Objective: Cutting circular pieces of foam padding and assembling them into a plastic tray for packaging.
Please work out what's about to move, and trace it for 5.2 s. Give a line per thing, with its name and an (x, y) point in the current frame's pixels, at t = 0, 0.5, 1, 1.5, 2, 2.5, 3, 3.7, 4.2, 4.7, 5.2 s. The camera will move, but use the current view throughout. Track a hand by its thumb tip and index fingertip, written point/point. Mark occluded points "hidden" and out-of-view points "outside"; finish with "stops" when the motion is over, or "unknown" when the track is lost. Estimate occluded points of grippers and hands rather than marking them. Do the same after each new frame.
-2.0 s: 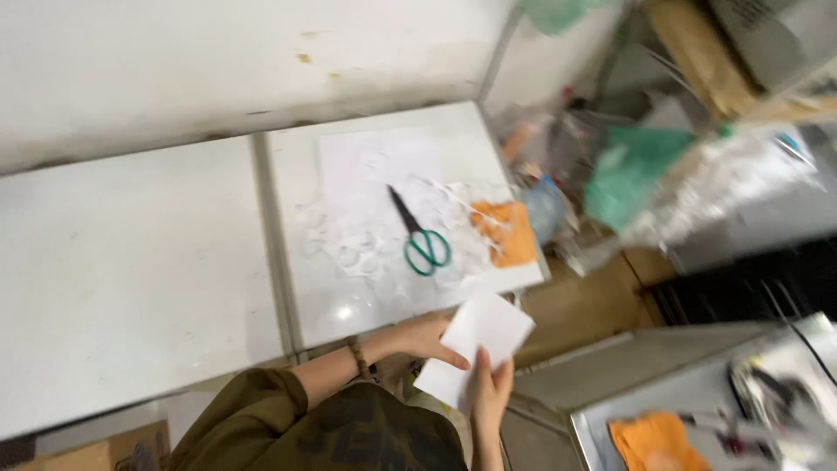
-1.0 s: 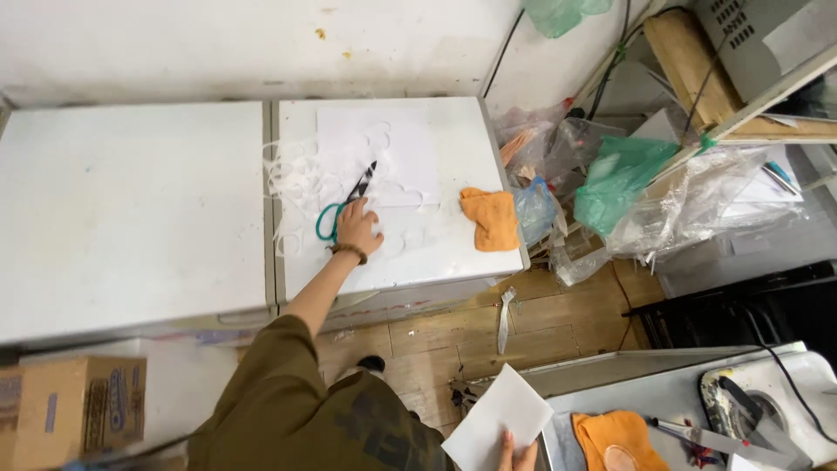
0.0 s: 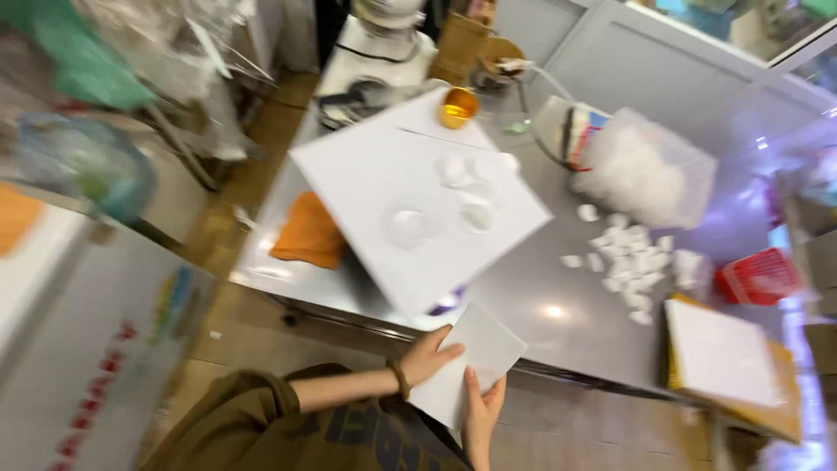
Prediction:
white foam sheet: (468, 365) (588, 418) (608, 403) (600, 388) (608, 387) (589, 391) (578, 399) (575, 404) (579, 377) (581, 378) (583, 360)
purple circle punch: (447, 301) (447, 301) (577, 360) (585, 360) (583, 359) (585, 362) (580, 358) (579, 362) (588, 363) (582, 367) (585, 359)
left hand: (460, 340)/(460, 331) (604, 350)/(608, 363) (572, 350)/(564, 342) (580, 345)/(572, 341) (582, 340)/(569, 332) (578, 329)/(566, 323) (568, 327)/(557, 330) (564, 324)/(554, 330) (572, 332)/(561, 335) (561, 336)/(552, 337) (569, 328)/(555, 327)
right hand: (470, 368)/(487, 352) (590, 416)/(593, 402) (615, 401)/(615, 395) (605, 385)/(608, 382) (614, 384)/(618, 382) (596, 386)/(599, 382) (582, 388)/(586, 385) (585, 395)/(583, 389) (592, 394)/(588, 401) (592, 390)/(589, 395) (594, 392)/(591, 391)

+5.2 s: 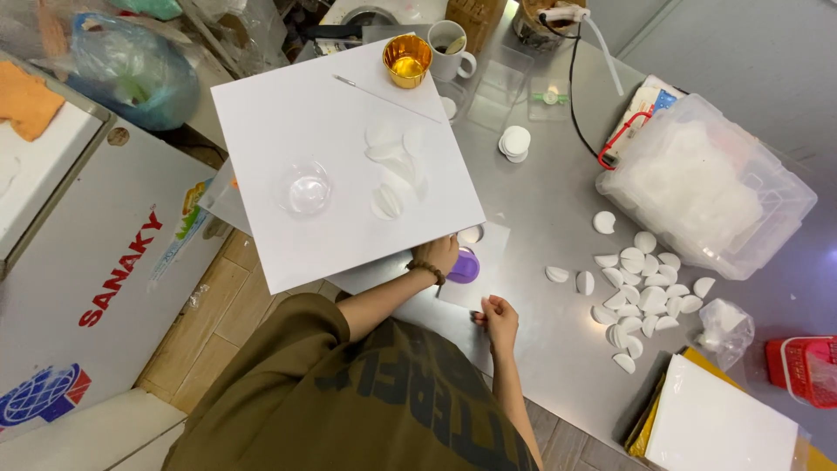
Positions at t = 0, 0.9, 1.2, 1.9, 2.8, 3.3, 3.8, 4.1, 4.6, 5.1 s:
white foam sheet: (476, 267) (482, 251) (512, 265) (545, 299) (469, 303) (468, 304) (470, 299) (479, 283) stops
left hand: (454, 235)/(446, 236) (460, 246)/(454, 230) (523, 274)/(547, 258) (537, 277)/(546, 280) (469, 237)/(465, 231) (460, 235)/(457, 231) (454, 230)/(457, 224) (464, 235)/(466, 229) (469, 242)/(460, 236) (469, 240)/(460, 237)
right hand: (482, 298)/(485, 297) (493, 283)/(494, 283) (558, 277)/(556, 273) (543, 316)/(544, 300) (466, 303)/(469, 301) (461, 308)/(465, 306) (466, 304)/(471, 300) (475, 291)/(488, 290) (475, 302)/(487, 295) (479, 301)/(491, 294)

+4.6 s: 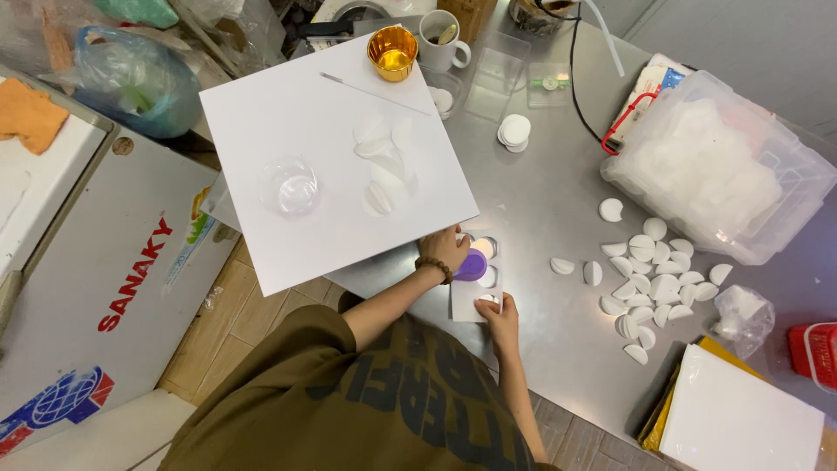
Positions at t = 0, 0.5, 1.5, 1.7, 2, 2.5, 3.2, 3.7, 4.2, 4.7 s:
white foam sheet: (476, 277) (480, 273) (487, 264) (486, 266) (485, 259) (484, 241) (483, 243) (482, 241) (484, 241) (516, 231)
purple circle punch: (466, 264) (468, 262) (471, 256) (472, 256) (473, 257) (473, 257) (473, 257) (471, 258) (474, 257) (443, 286)
left hand: (466, 237)/(457, 231) (467, 235)/(458, 232) (459, 234)/(456, 234) (459, 233)/(456, 234) (467, 234)/(466, 228) (470, 236)/(463, 233) (471, 236)/(462, 239) (466, 235)/(458, 240) (466, 236)/(461, 228) (454, 293)/(450, 265)
right hand: (476, 298)/(488, 290) (480, 296)/(493, 289) (480, 308)/(482, 304) (479, 310)/(480, 306) (478, 297)/(481, 295) (487, 283)/(488, 279) (481, 282)/(481, 282) (481, 282)/(479, 278) (482, 280)/(482, 278) (513, 267)/(515, 270)

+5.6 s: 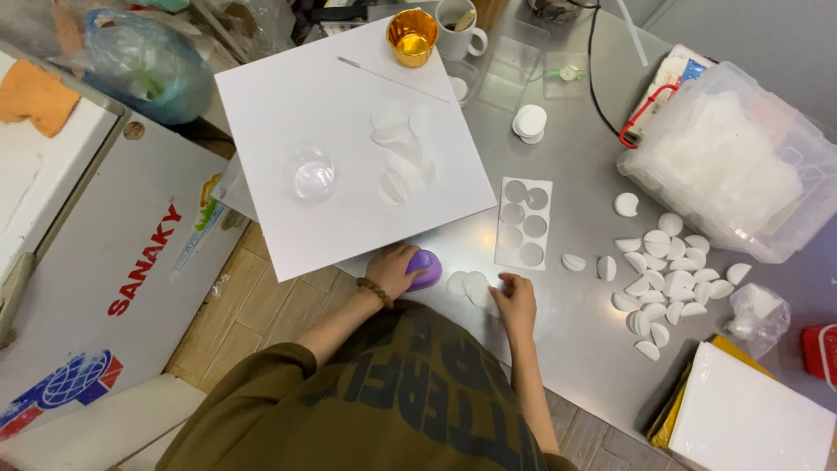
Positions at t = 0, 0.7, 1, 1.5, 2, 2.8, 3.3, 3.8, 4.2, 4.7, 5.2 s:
bunch of white foam circles: (471, 287) (488, 295) (500, 291) (542, 282) (558, 295) (568, 303) (558, 301) (548, 308) (553, 299) (556, 298) (565, 296)
left hand: (427, 267)/(417, 248) (474, 305)/(478, 277) (491, 295)/(492, 282) (527, 281)/(535, 253) (513, 256)/(522, 221) (532, 277)/(533, 266) (532, 270)/(517, 263) (548, 302)/(545, 279) (544, 280)/(542, 273) (545, 277)/(549, 262) (549, 296)/(540, 271)
right hand: (493, 287)/(503, 277) (483, 307)/(503, 296) (491, 298)/(498, 294) (561, 301)/(552, 292) (561, 301)/(557, 293) (574, 309)/(573, 302) (562, 306)/(560, 295) (529, 308)/(532, 310) (551, 306)/(552, 306) (555, 302)/(556, 300) (565, 303)/(566, 303)

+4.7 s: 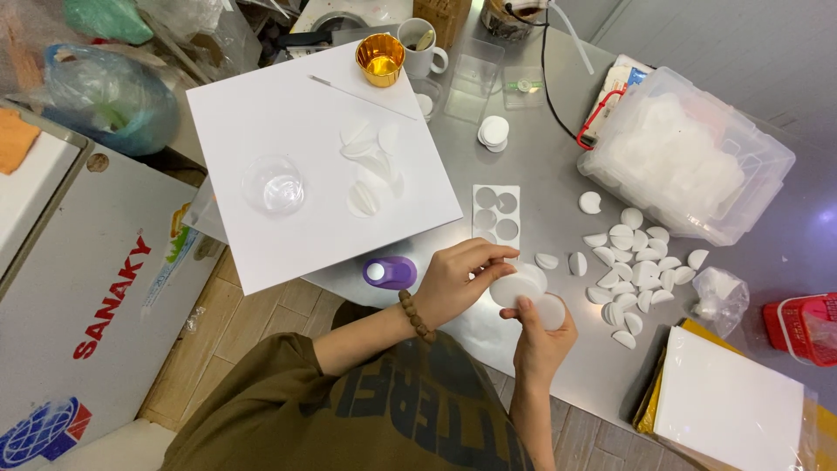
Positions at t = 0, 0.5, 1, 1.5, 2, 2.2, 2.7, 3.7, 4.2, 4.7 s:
bunch of white foam circles: (526, 292) (533, 289) (538, 294) (536, 296) (545, 299) (549, 302) (539, 293) stops
left hand: (511, 271)/(513, 256) (516, 288)/(505, 265) (505, 266)/(505, 262) (513, 281)/(512, 271) (497, 245)/(493, 243) (490, 239)/(484, 237) (521, 291)/(503, 279) (515, 280)/(495, 276) (511, 290)/(489, 265) (508, 278)/(501, 278)
right hand: (525, 297)/(527, 295) (535, 297)/(536, 297) (551, 305)/(542, 307) (543, 302)/(541, 305) (553, 306)/(546, 307) (561, 308)/(553, 309) (545, 302)/(545, 303) (528, 299)/(539, 303) (530, 299)/(540, 303) (535, 302)/(544, 295)

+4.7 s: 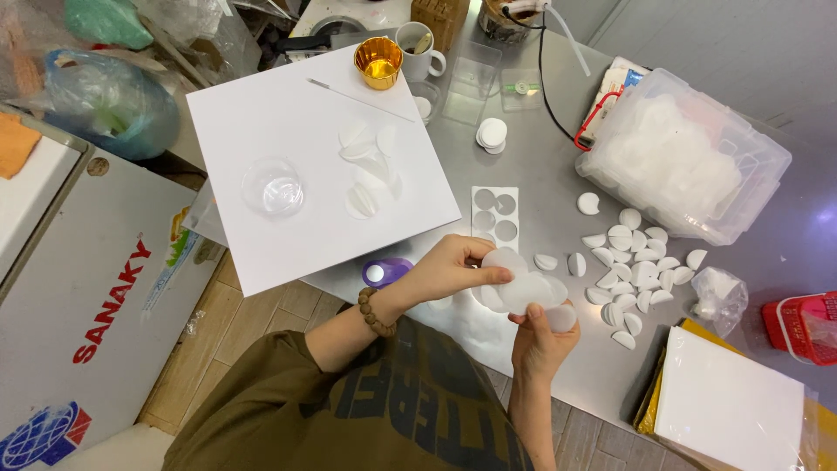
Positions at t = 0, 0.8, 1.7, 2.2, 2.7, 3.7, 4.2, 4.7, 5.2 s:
bunch of white foam circles: (536, 293) (533, 289) (520, 344) (559, 301) (554, 291) (512, 284) (511, 298) (497, 296) (484, 294)
white foam circle: hidden hidden (503, 281) (475, 260) hidden hidden (466, 234) hidden hidden
white foam circle: hidden hidden hidden hidden hidden (484, 260) (451, 261) (460, 266) (460, 266)
left hand: (507, 278)/(501, 278) (501, 308)/(493, 297) (504, 281)/(523, 263) (475, 257)/(491, 246) (457, 244)/(459, 236) (472, 256)/(482, 245) (448, 263)/(447, 256) (464, 265)/(468, 246) (469, 248)/(468, 229)
right hand: (535, 302)/(543, 295) (536, 304)/(547, 300) (519, 346)/(527, 342) (549, 311)/(561, 303) (556, 297)/(563, 296) (515, 278)/(524, 280) (512, 297)/(522, 291) (494, 295)/(513, 286) (482, 298)/(493, 281)

